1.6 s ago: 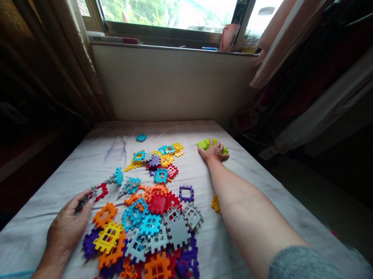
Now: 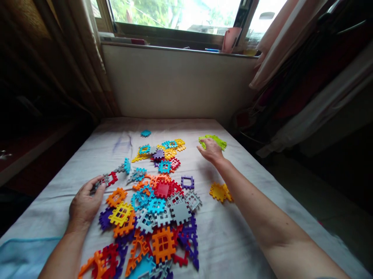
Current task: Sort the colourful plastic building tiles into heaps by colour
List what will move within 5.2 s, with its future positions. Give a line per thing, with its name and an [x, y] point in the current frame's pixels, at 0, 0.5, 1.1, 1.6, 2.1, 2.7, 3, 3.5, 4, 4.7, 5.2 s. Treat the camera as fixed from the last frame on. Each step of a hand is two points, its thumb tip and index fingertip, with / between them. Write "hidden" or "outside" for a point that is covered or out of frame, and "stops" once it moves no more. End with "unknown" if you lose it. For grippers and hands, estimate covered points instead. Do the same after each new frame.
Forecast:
pile of mixed-colour tiles: [153, 209] [153, 208] [147, 215] [148, 216] [148, 211] [143, 233] [144, 215] [149, 204] [149, 205] [148, 194] [149, 192]
yellow window tile: [121, 214] [121, 214] [121, 214] [121, 214] [121, 214] [121, 214] [121, 214] [121, 214] [121, 214] [104, 199] [117, 198]
left hand: [102, 184]/[101, 179] [107, 182]/[105, 176] [110, 186]/[110, 177] [116, 171]/[116, 164] [151, 151]/[150, 153] [142, 233]/[143, 195] [150, 273]/[150, 215] [157, 215]/[149, 178] outside/[140, 233] [116, 200]/[104, 190] [99, 185]/[102, 177]
right hand: [198, 147]/[199, 142] [166, 145]/[171, 142] [158, 195]/[154, 193] [177, 219]/[182, 196] [167, 208]/[172, 187] [172, 173]/[174, 163] [157, 165]/[163, 159] [150, 182]/[149, 185] [175, 264]/[176, 216] [182, 187]/[187, 175] [189, 173]/[181, 168]

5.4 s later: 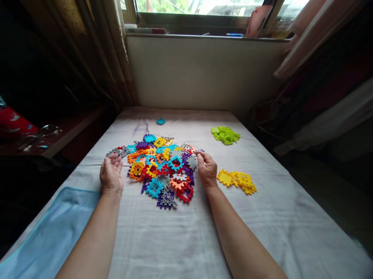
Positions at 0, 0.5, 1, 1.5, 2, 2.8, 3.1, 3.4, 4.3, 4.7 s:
heap of yellow tiles: [237, 181] [237, 181] [237, 181] [237, 181] [226, 167] [220, 151] stops
yellow window tile: [137, 170] [137, 170] [137, 170] [137, 170] [137, 170] [137, 170] [137, 170] [138, 168] [145, 177] [179, 187]
yellow tile: hidden [166, 154] [168, 152] [217, 157] [223, 167] hidden hidden hidden hidden hidden
left hand: [104, 157]/[114, 155] [102, 155]/[112, 151] [104, 154]/[113, 151] [104, 155]/[113, 151] [105, 154]/[114, 151] [115, 151]/[119, 150] [123, 159]/[123, 157] [130, 172]/[130, 169] [137, 177]/[135, 174] [173, 185]/[173, 182]
right hand: [198, 154]/[193, 151] [163, 160]/[168, 149] [169, 151]/[168, 153] [214, 159]/[214, 160] [217, 169]/[221, 161] [209, 158]/[207, 152] [209, 166]/[204, 163] [210, 167]/[206, 165] [200, 171]/[197, 168] [183, 186]/[180, 182]

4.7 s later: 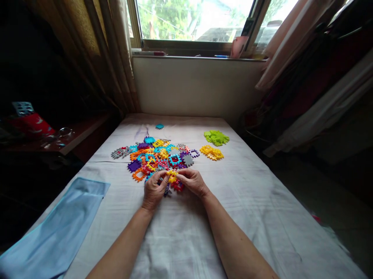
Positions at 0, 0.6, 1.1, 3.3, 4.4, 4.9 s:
yellow window tile: [173, 177] [218, 157] hidden hidden hidden hidden
yellow lattice tile: hidden [163, 154] [163, 154] [164, 154] [191, 163] [216, 155]
left hand: [168, 176]/[168, 174] [151, 172]/[151, 165] [148, 170]/[147, 161] [163, 159]/[164, 156] [188, 165]/[188, 163] [153, 167]/[155, 165]
right hand: [176, 175]/[174, 174] [218, 158]/[217, 159] [215, 160]/[213, 159] unknown

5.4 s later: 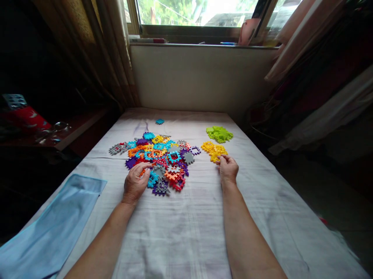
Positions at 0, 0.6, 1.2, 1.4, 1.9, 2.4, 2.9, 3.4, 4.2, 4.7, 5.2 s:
solid yellow tile: hidden [161, 153] [161, 153] [161, 153] [160, 152] [168, 149] [192, 161] [230, 153] [223, 153] hidden hidden
left hand: [148, 170]/[151, 167] [154, 152]/[155, 149] [156, 160]/[152, 157] [148, 161]/[144, 158] [163, 157]/[157, 156] [165, 149]/[164, 152] [191, 160]/[189, 163] [172, 151]/[172, 145] [183, 164]/[183, 154] [169, 156]/[164, 159] [174, 154]/[172, 152]
right hand: [219, 156]/[220, 155] [214, 157]/[212, 157] [212, 157]/[211, 157] [211, 158]/[210, 157] [211, 158]/[210, 157] [207, 155]/[207, 153] [196, 161]/[195, 161] [232, 155]/[232, 157] [226, 158]/[224, 157] stops

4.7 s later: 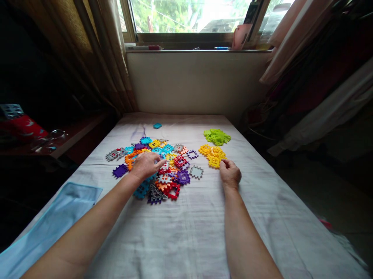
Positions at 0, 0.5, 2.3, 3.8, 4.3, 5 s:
yellow tile: [171, 158] [172, 157] [216, 159] hidden hidden hidden
solid yellow tile: hidden hidden hidden [172, 153] [195, 162] [217, 154]
left hand: [165, 161]/[160, 165] [170, 159]/[169, 157] [170, 166]/[166, 167] [172, 158]/[170, 160] [192, 159]/[190, 164] [189, 163]/[193, 164]
right hand: [222, 162]/[221, 161] [222, 161]/[220, 160] [219, 160]/[217, 158] [213, 157]/[210, 156] [201, 160]/[200, 160] [221, 156]/[219, 158]

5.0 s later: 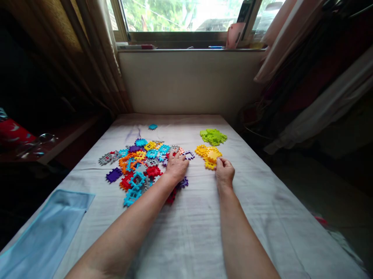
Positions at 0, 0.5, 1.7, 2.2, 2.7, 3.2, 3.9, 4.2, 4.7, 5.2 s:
yellow cut-out tile: [140, 156] [142, 156] [180, 162] [212, 156] [214, 157] hidden hidden hidden hidden hidden
yellow window tile: [150, 146] [150, 146] [150, 146] [150, 146] [151, 145] [147, 148] [195, 158] [204, 156] stops
left hand: [186, 165]/[190, 166] [141, 158]/[145, 154] [175, 156]/[174, 161] [162, 152]/[162, 152] [151, 151]/[150, 146] [146, 150]/[146, 151] [191, 157]/[194, 156] [196, 157]/[199, 153] [188, 161]/[183, 163] [161, 147]/[155, 145]
right hand: [217, 157]/[216, 159] [212, 159]/[211, 160] [195, 163]/[193, 163] [214, 156]/[213, 160] [217, 159]/[218, 157] [218, 158]/[217, 158] [214, 156]/[212, 158] [205, 159]/[204, 162] [209, 159]/[207, 159] [210, 159]/[207, 158]

